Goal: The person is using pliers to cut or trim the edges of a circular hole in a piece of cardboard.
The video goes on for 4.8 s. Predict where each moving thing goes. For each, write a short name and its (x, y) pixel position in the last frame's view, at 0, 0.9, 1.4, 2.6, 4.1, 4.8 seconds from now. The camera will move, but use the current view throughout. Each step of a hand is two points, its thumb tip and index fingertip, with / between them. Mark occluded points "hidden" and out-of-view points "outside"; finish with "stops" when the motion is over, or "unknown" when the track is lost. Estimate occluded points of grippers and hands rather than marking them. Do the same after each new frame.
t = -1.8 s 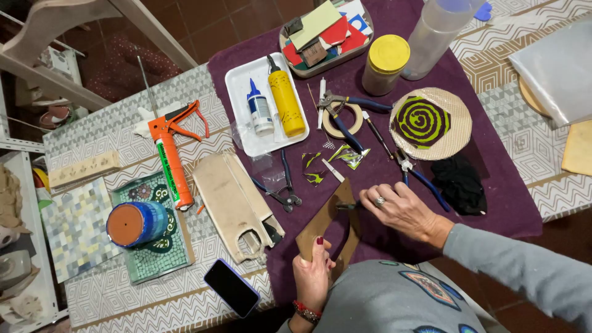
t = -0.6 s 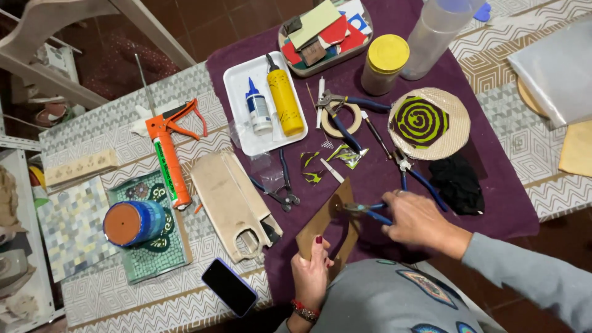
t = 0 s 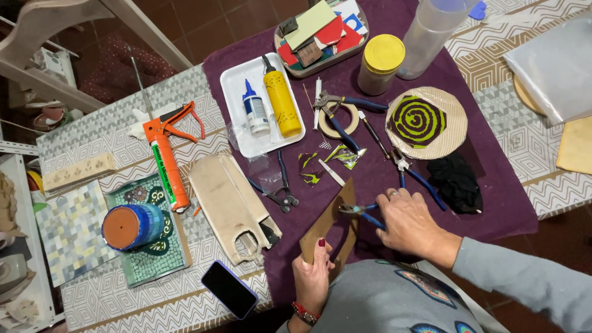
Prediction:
blue-handled pliers: (364, 212) (362, 211) (361, 210) (356, 206) (383, 199) (391, 190)
right hand: (383, 229)/(385, 205) (386, 210)/(379, 194) (387, 213)/(378, 199) (375, 199)/(365, 187) (393, 214)/(386, 213) (385, 200)/(404, 185)

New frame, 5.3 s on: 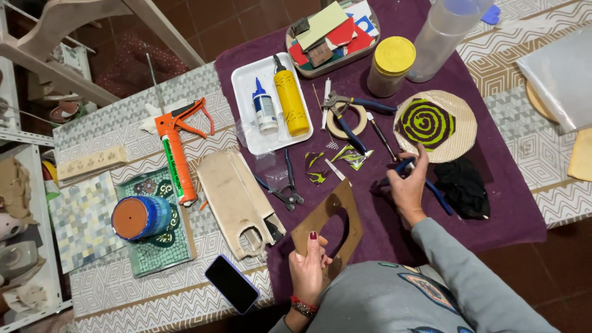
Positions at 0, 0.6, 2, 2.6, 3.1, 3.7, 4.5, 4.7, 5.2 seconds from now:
blue-handled pliers: (392, 176) (379, 179) (358, 194) (358, 197) (359, 196) (354, 200) (355, 200) (362, 201) (359, 205)
left hand: (314, 235)/(328, 248) (313, 232)/(331, 247) (323, 234)/(334, 236) (321, 243)/(328, 246) (314, 235)/(325, 243) (313, 237)/(321, 249) (320, 240)/(326, 246) (321, 241)/(328, 251) (323, 245)/(329, 260)
right hand: (394, 173)/(419, 143) (411, 158)/(401, 148) (378, 185)/(382, 176) (381, 193)/(381, 166) (383, 188)/(382, 166) (367, 194)/(376, 181) (373, 197)/(381, 180) (386, 193)/(393, 181) (377, 200)/(389, 192)

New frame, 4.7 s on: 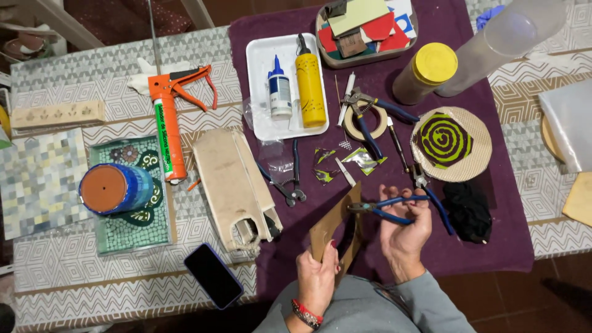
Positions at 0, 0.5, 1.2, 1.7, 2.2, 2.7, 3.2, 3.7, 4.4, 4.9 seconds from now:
brown cardboard piece with a round hole: (337, 233) (339, 233) (340, 234) (331, 236) (330, 233) (329, 230) (329, 230) (329, 231) (319, 226) (318, 225)
blue-handled pliers: (382, 208) (385, 213) (387, 215) (387, 203) (371, 198) (365, 200) (364, 201) (376, 201) (391, 201) (386, 217)
left hand: (333, 244)/(339, 255) (336, 250)/(341, 266) (338, 248)/(343, 261) (323, 239)/(329, 247) (322, 237)/(329, 239) (321, 235)/(327, 240) (322, 236)/(329, 242) (321, 236)/(326, 242) (309, 233)/(317, 240) (308, 233)/(316, 241)
right hand: (411, 204)/(419, 192) (407, 211)/(421, 205) (405, 215)/(421, 206) (411, 198)/(423, 178) (391, 199)/(402, 171) (384, 203)/(397, 180) (389, 187)/(393, 183) (413, 184)/(407, 180) (390, 202)/(413, 194) (383, 233)/(411, 210)

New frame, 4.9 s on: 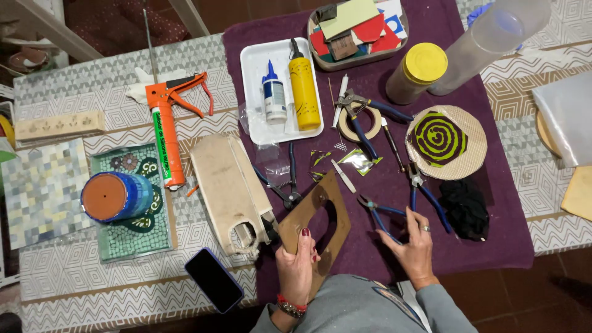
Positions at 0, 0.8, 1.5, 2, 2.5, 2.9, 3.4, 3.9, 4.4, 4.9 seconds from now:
brown cardboard piece with a round hole: (315, 226) (328, 224) (331, 224) stops
blue-handled pliers: (384, 216) (373, 207) (370, 208) (373, 211) (374, 212) (375, 211) (377, 211) (371, 207) stops
left hand: (306, 234)/(314, 241) (321, 241)/(328, 260) (325, 246)/(330, 261) (331, 249)/(335, 261) (334, 250)/(335, 264) (333, 248)/(336, 262) (334, 248)/(335, 262) (325, 241)/(331, 248) (327, 241)/(332, 254) (329, 243)/(334, 257)
right hand: (382, 232)/(408, 208) (400, 214)/(405, 206) (389, 226)/(391, 193) (391, 228)/(401, 208) (396, 224)/(401, 210) (396, 224)/(399, 207) (402, 223)/(404, 209) (393, 218)/(392, 190) (388, 221)/(387, 192) (385, 226)/(390, 204)

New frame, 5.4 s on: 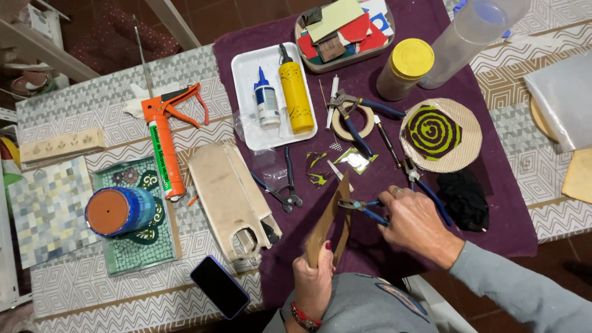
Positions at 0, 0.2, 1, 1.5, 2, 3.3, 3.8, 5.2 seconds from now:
right hand: (386, 222)/(389, 206) (389, 222)/(388, 202) (389, 220)/(387, 199) (390, 219)/(387, 197) (387, 217)/(386, 197) (389, 219)/(377, 188) (383, 222)/(381, 193) (391, 220)/(394, 210)

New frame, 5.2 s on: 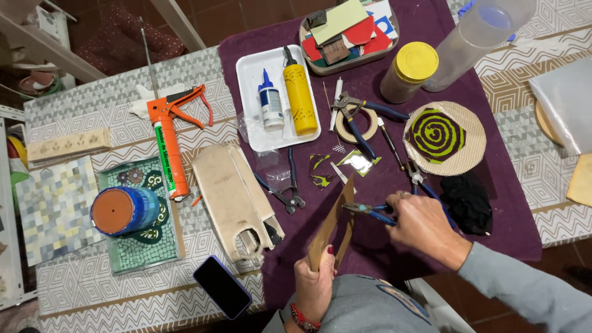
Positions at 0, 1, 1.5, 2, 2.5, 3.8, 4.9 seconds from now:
right hand: (395, 222)/(397, 211) (390, 229)/(386, 197) (389, 228)/(391, 205) (392, 231)/(393, 203) (385, 231)/(386, 204) (395, 226)/(389, 203) (395, 216)/(384, 193)

